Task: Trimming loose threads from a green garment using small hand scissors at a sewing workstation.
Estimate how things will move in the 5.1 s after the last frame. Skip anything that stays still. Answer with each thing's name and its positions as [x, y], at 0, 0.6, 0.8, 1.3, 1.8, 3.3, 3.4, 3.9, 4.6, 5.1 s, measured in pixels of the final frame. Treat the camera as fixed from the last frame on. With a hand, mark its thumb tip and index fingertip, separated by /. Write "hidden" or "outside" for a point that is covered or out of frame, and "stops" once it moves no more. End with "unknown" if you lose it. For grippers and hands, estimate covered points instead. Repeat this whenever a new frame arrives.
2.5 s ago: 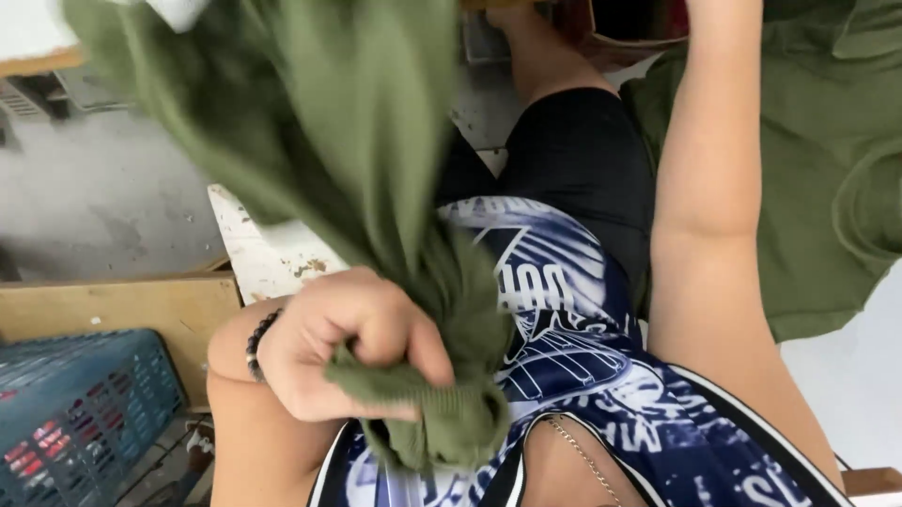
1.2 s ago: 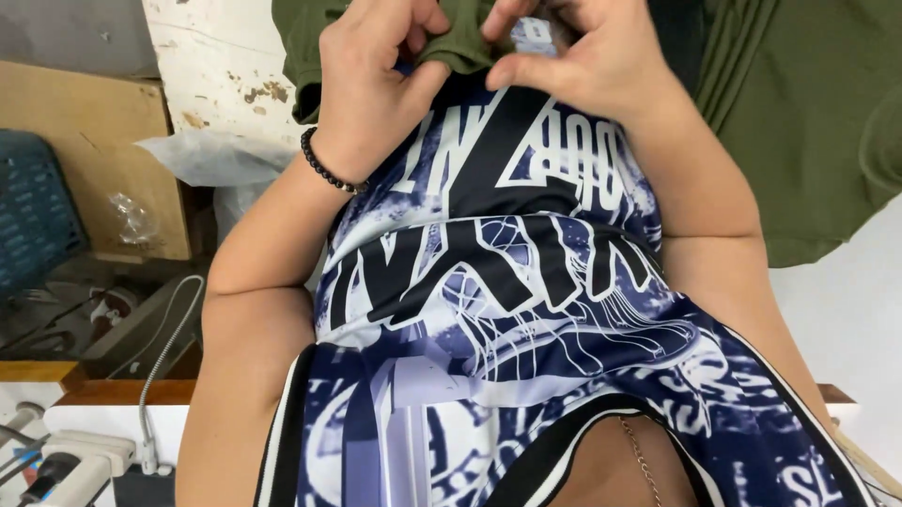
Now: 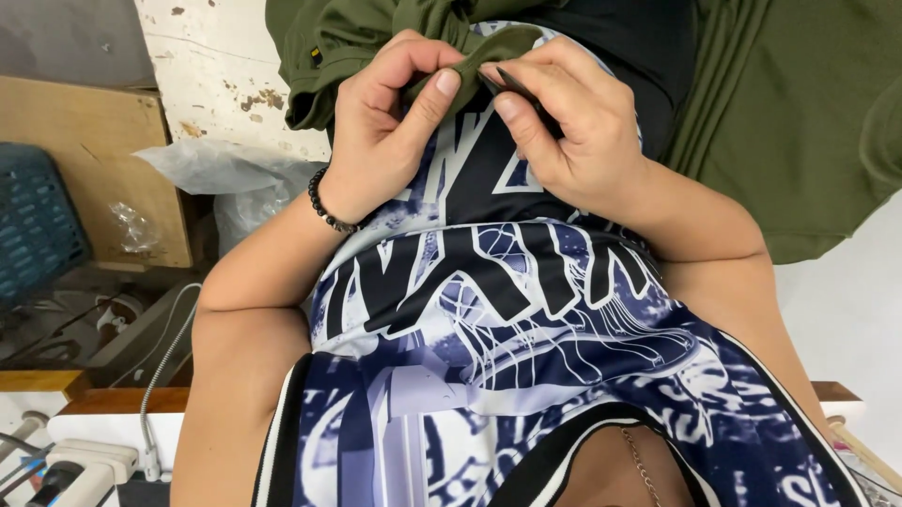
small black thread snips: [519, 93] [516, 98] [516, 98] [516, 105] [554, 53] [525, 89] [526, 90] [524, 83] [528, 90] [531, 95]
left hand: [452, 76]/[461, 71] [454, 80]/[465, 79] [465, 87]/[464, 87] [471, 97]/[461, 101] [451, 85]/[454, 85] [465, 71]/[469, 62] [466, 73]/[470, 64] [473, 77]/[471, 70] [485, 86]/[475, 88] [475, 81]/[474, 77]
right hand: [503, 95]/[493, 65] [497, 99]/[493, 71] [495, 99]/[495, 78] [496, 94]/[492, 92] [504, 58]/[495, 27] [506, 87]/[493, 51] [508, 87]/[495, 52] [508, 78]/[496, 50] [501, 78]/[505, 83] [510, 93]/[504, 68]

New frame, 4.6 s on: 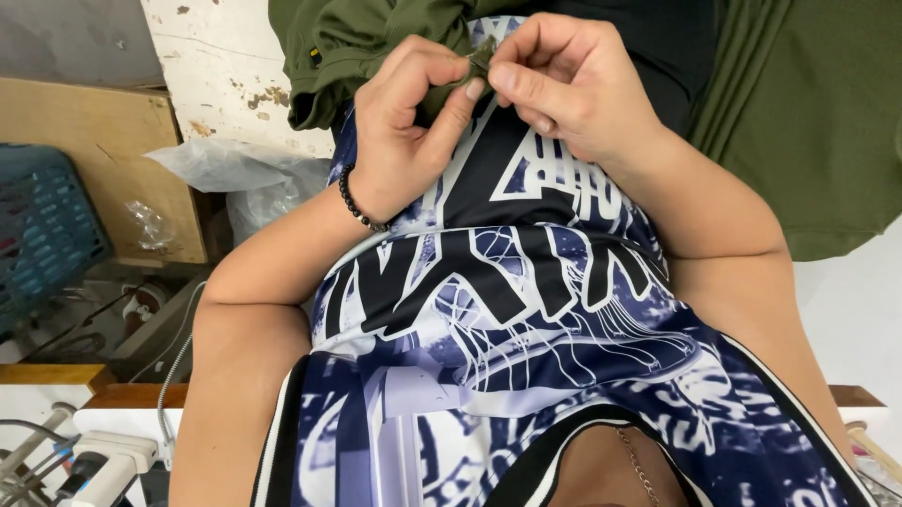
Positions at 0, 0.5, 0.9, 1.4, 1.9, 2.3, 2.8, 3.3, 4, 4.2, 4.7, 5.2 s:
olive green garment: [383, 28] [380, 26] [382, 26] [389, 27] [387, 25] [395, 33] [408, 21] [396, 8] [409, 16] [403, 12] [378, 18] [381, 18]
small black thread snips: [520, 83] [524, 88] [523, 88] [531, 65] [557, 70] [560, 66] [507, 6] [530, 16] [559, 28] [544, 28] [514, 70] [513, 87]
left hand: [476, 80]/[466, 81] [465, 75]/[465, 71] [469, 77]/[470, 70] [483, 78]/[477, 87] [488, 90]/[478, 88] [483, 95]/[497, 65] [439, 108]/[453, 76] [463, 100]/[423, 52] [420, 74]/[419, 79] [430, 70]/[437, 67] [457, 75]/[460, 66] [458, 77]/[463, 63]
right hand: [493, 71]/[499, 75] [502, 87]/[494, 60] [500, 88]/[496, 62] [528, 42]/[522, 78] [521, 85]/[529, 53] [527, 103]/[520, 103] [475, 40]/[473, 45] unknown

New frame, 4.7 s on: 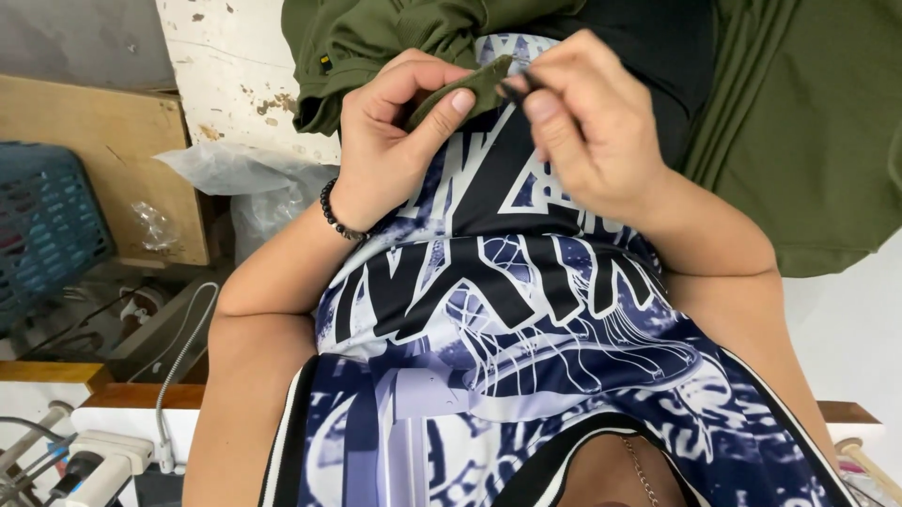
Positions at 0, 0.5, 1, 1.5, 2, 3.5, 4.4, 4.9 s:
small black thread snips: [524, 90] [522, 106] [524, 105] [529, 106] [531, 70] [529, 77] [529, 107] [550, 56]
left hand: [469, 93]/[472, 84] [470, 94]/[475, 82] [475, 97]/[478, 84] [477, 103]/[481, 91] [488, 106]/[483, 96] [472, 97]/[472, 93] [471, 96]/[482, 85] [485, 101]/[478, 109]
right hand: [545, 89]/[520, 82] [504, 110]/[496, 77] [510, 105]/[499, 78] [513, 105]/[504, 83] [523, 74]/[521, 97] [521, 84]/[509, 94] [512, 107]/[502, 81] [520, 73]/[528, 98]

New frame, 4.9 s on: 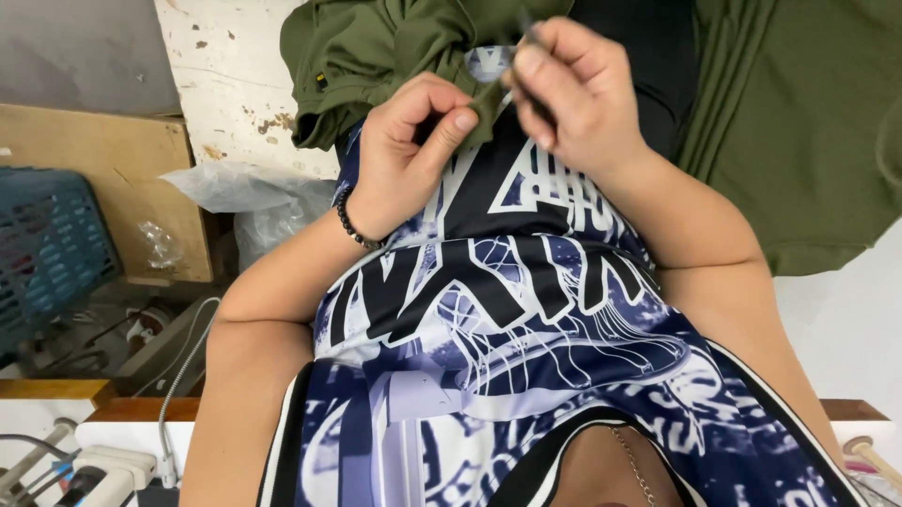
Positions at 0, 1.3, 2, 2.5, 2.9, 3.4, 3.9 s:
small black thread snips: [530, 68] [514, 81] [562, 59] hidden hidden hidden [578, 35]
left hand: [469, 111]/[464, 119] [437, 123]/[454, 124] [441, 123]/[432, 130] [432, 132]/[409, 142] [412, 133]/[398, 148] [406, 129]/[397, 132] [412, 109]/[412, 110]
right hand: [502, 85]/[511, 108] [479, 94]/[499, 98] [554, 52]/[543, 72] [555, 35]/[553, 51] [557, 39]/[558, 50] [563, 34]/[564, 56] [499, 66]/[511, 27]

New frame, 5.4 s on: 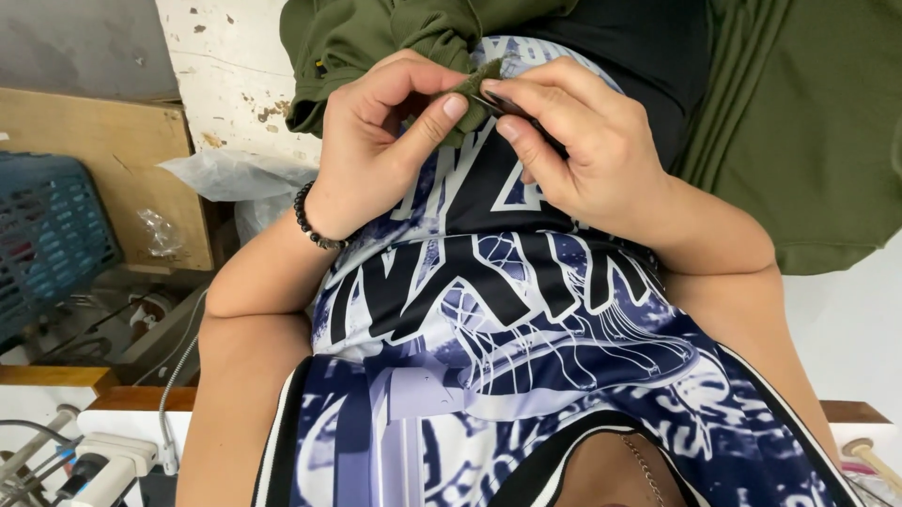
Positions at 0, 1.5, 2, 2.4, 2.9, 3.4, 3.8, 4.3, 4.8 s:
olive green garment: [389, 37] [403, 41] [418, 48] [412, 46] [414, 32] [407, 13] [395, 15] [397, 17] [385, 12]
small black thread snips: [516, 113] [528, 113] [535, 89] [544, 107] [543, 76] [526, 68] [557, 14] [481, 88] [489, 78]
left hand: [461, 99]/[468, 89] [468, 104]/[468, 104] [489, 123]/[479, 126] [496, 120]/[485, 119] [476, 116]/[514, 96] [443, 111]/[474, 52] [423, 62]/[428, 75] [457, 82]/[451, 90] [443, 87]/[445, 69]
right hand: [507, 120]/[490, 88] [506, 110]/[496, 91] [520, 76]/[538, 100] [508, 133]/[505, 113] [524, 118]/[514, 114] [506, 88]/[503, 93] [513, 13]/[504, 14] [453, 75]/[457, 49] [484, 57]/[486, 50]

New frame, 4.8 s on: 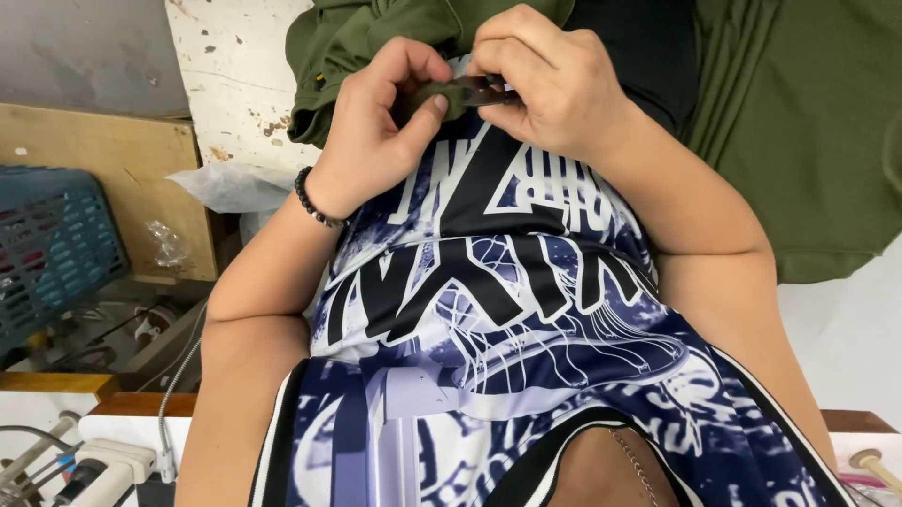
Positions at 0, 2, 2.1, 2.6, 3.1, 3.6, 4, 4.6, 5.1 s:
olive green garment: [383, 31] [393, 63] [392, 58] [371, 52] [368, 42] [383, 54] [389, 39] [399, 44] [379, 50]
small black thread snips: [482, 92] hidden [509, 31] [505, 36] [501, 40] [497, 45] [505, 55] [516, 71] [503, 112]
left hand: [439, 100]/[440, 83] [432, 66]/[436, 68] [435, 67]/[434, 64] [447, 82]/[441, 74] [436, 87]/[423, 86] [453, 108]/[459, 90] [407, 82]/[388, 82] [426, 103]/[415, 107] [447, 105]/[451, 101]

